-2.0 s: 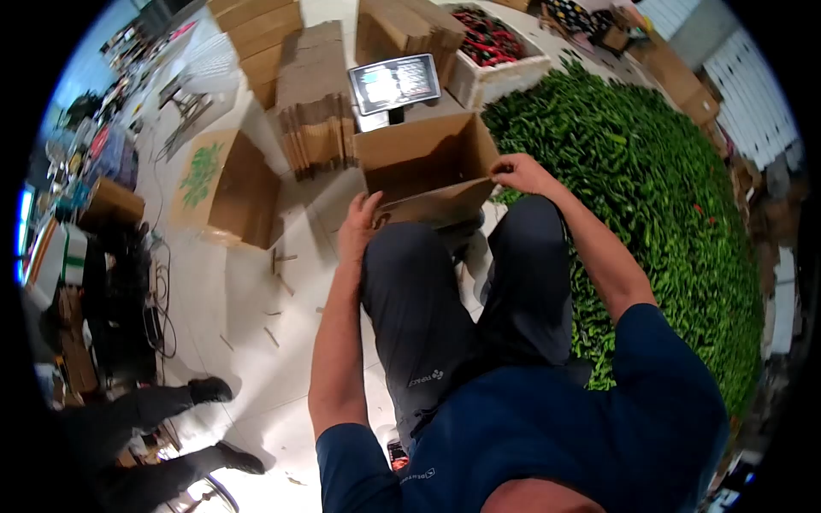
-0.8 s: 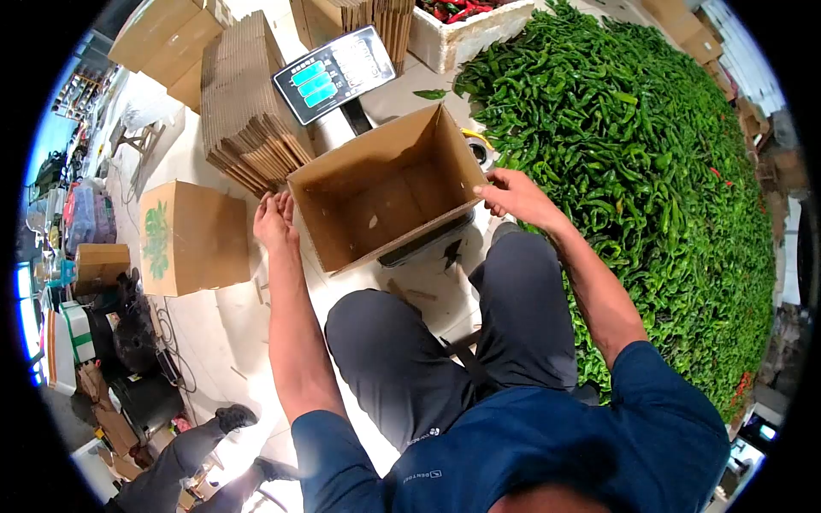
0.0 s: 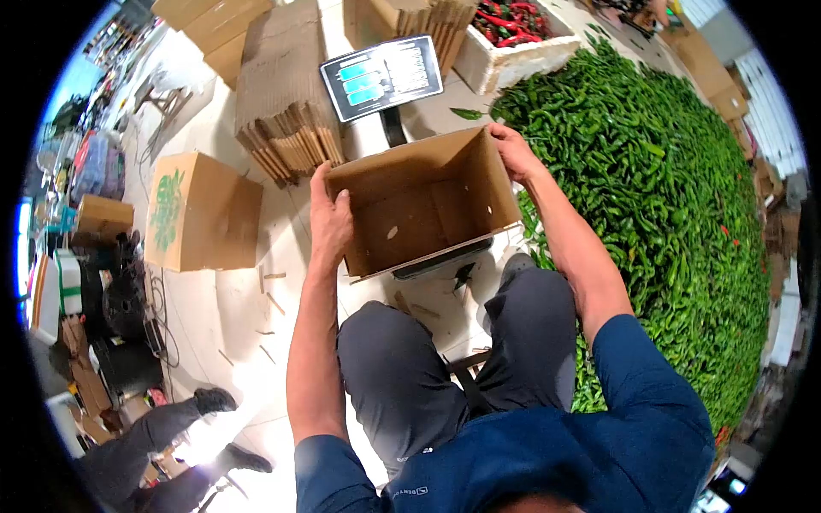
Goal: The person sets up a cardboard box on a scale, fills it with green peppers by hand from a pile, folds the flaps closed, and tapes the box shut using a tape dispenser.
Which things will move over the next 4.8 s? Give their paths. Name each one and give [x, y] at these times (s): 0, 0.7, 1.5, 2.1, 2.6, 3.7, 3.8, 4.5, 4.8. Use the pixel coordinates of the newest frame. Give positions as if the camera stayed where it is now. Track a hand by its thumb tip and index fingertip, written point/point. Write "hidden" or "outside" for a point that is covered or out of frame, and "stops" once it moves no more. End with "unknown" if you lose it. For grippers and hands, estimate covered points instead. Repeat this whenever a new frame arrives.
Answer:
right hand: [479, 135]/[475, 136] [475, 139]/[470, 136] [557, 135]/[555, 134] [325, 282]/[294, 246] [486, 168]/[484, 154] stops

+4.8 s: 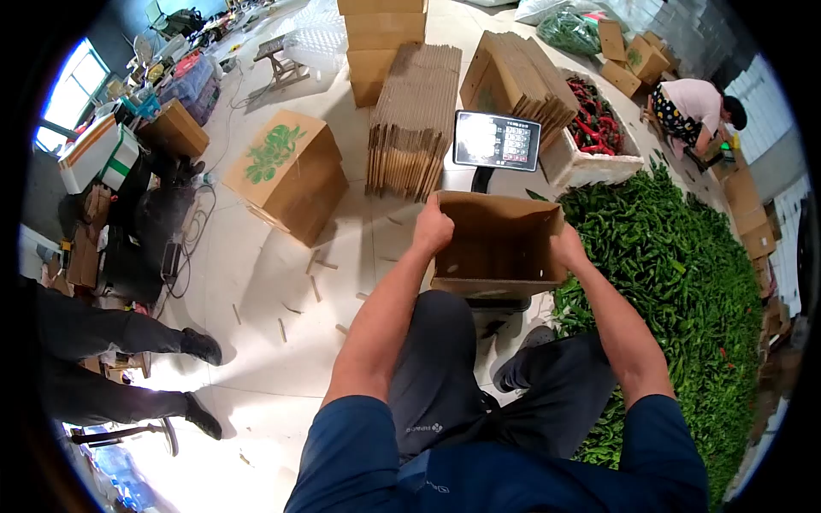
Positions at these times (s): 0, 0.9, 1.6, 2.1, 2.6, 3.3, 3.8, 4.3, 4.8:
left hand: [441, 215]/[441, 197] [441, 215]/[437, 195] [441, 215]/[439, 198] [442, 214]/[440, 196] [446, 217]/[439, 196] [518, 200]/[507, 181] [532, 265]/[529, 253] [530, 303]/[529, 290] [536, 312]/[533, 297]
right hand: [551, 234]/[555, 230] [553, 237]/[554, 232] [553, 236]/[555, 228] [552, 236]/[556, 229] [550, 241]/[555, 232] [662, 225]/[667, 215] [559, 300]/[564, 280] [571, 300]/[572, 282] [586, 303]/[593, 280]

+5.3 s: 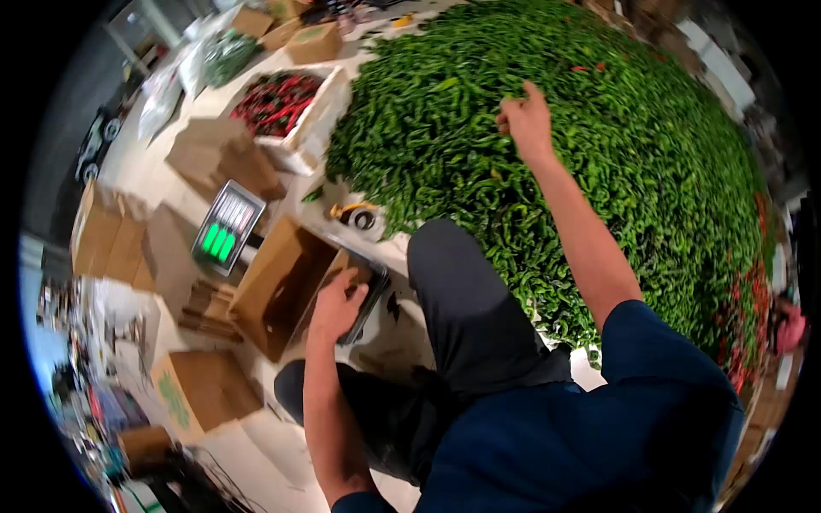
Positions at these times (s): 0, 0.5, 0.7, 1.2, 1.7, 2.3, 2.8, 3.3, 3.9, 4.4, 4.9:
small green pepper: hidden hidden hidden hidden [493, 166] [490, 200] [622, 366] [605, 481] hidden hidden hidden
left hand: [364, 288]/[352, 270] [449, 213]/[427, 206] [480, 176]/[449, 159] [485, 121]/[458, 119] [494, 168]/[492, 176] [489, 213]/[483, 211] [453, 222]/[477, 243] [464, 231]/[481, 246] [465, 226]/[460, 212] [496, 151]/[469, 114] [481, 144]/[452, 133]
right hand: [504, 103]/[527, 84] [530, 142]/[550, 107] [533, 108]/[551, 87] [530, 109]/[547, 97] [530, 113]/[547, 100] [487, 200]/[482, 201] [619, 375]/[617, 375] [600, 488]/[606, 487] [577, 217]/[599, 178] [538, 95]/[556, 86] [545, 115]/[552, 111]

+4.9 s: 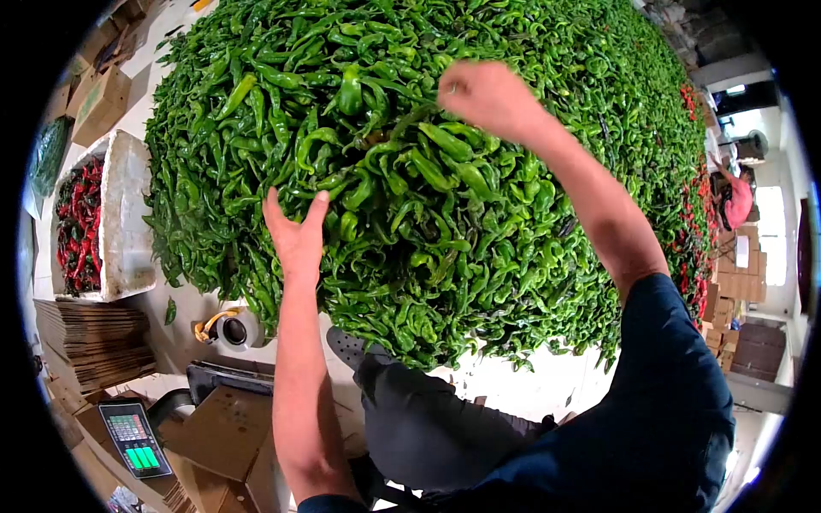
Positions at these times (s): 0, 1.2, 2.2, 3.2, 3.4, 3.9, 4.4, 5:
green pepper: [448, 90] [618, 322] [603, 434] hidden hidden hidden hidden hidden
bunch of green peppers: [350, 118] hidden hidden [353, 118] [359, 118] [339, 132] [319, 138] [98, 442]
left hand: [324, 196]/[272, 189] [368, 435]/[361, 414] [356, 456]/[340, 435] [313, 150]/[275, 173] [342, 146]/[296, 165] [344, 173]/[310, 171] [339, 180]/[303, 163] outside/[108, 485]
right hand: [437, 104]/[448, 87] [620, 330]/[607, 315] [602, 437]/[601, 433] [394, 68]/[421, 41] [395, 87]/[415, 57] [363, 165]/[369, 97] [341, 193]/[348, 126] unknown

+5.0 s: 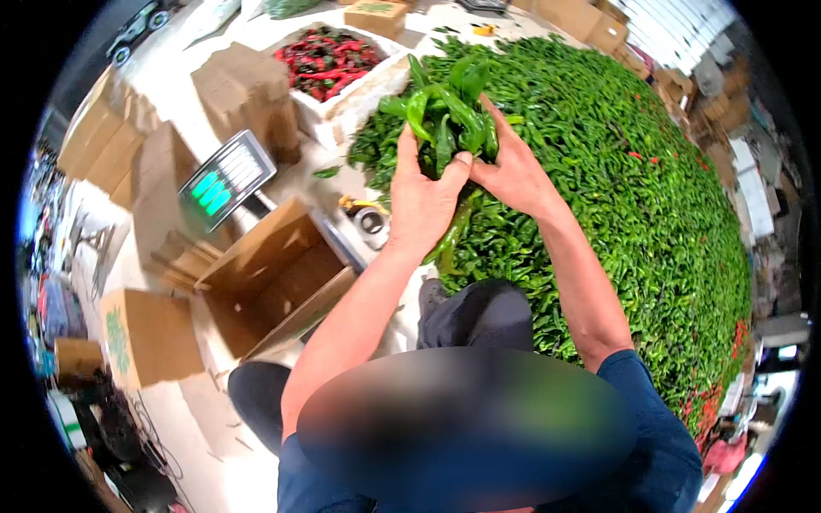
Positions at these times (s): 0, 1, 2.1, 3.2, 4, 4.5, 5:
bunch of green peppers: [445, 113] [285, 289] [285, 289] [285, 289] [285, 289] hidden hidden
left hand: [467, 155]/[427, 112] [312, 474]/[321, 476] [359, 483]/[368, 483] [356, 483]/[365, 484] [263, 450]/[257, 455] [494, 226]/[481, 205] [503, 207]/[501, 203]
right hand: [457, 159]/[477, 97] [339, 279]/[332, 253] [397, 292]/[399, 263] [422, 290]/[423, 260] [529, 246]/[552, 209] [563, 243]/[585, 216] [559, 240]/[580, 222]

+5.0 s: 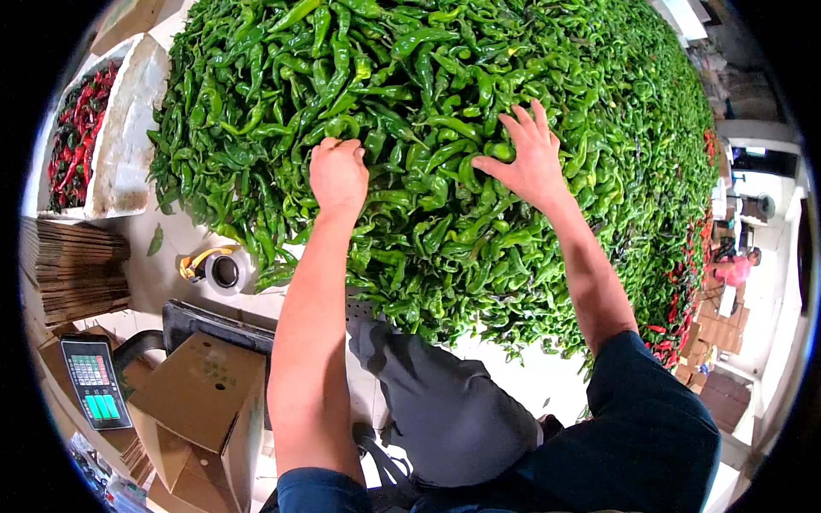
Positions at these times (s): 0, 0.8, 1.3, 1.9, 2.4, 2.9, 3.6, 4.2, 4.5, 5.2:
thin green pepper: hidden hidden hidden hidden hidden [419, 138] [414, 144] [510, 371] [530, 365] hidden
left hand: [360, 151]/[356, 145] [342, 378]/[329, 368] [357, 158]/[306, 147] [354, 161]/[337, 152] [370, 191]/[346, 153] [370, 184]/[345, 157] [369, 185]/[342, 160] [351, 166]/[351, 161] [345, 176]/[326, 176] [317, 282]/[303, 269]
right hand: [481, 164]/[506, 116] [480, 159]/[535, 113] [468, 165]/[505, 103] [472, 162]/[511, 119] [478, 146]/[498, 114] [425, 177]/[439, 162] [414, 155]/[421, 149] [502, 375]/[500, 373] [525, 367]/[523, 367] [568, 468]/[567, 470]

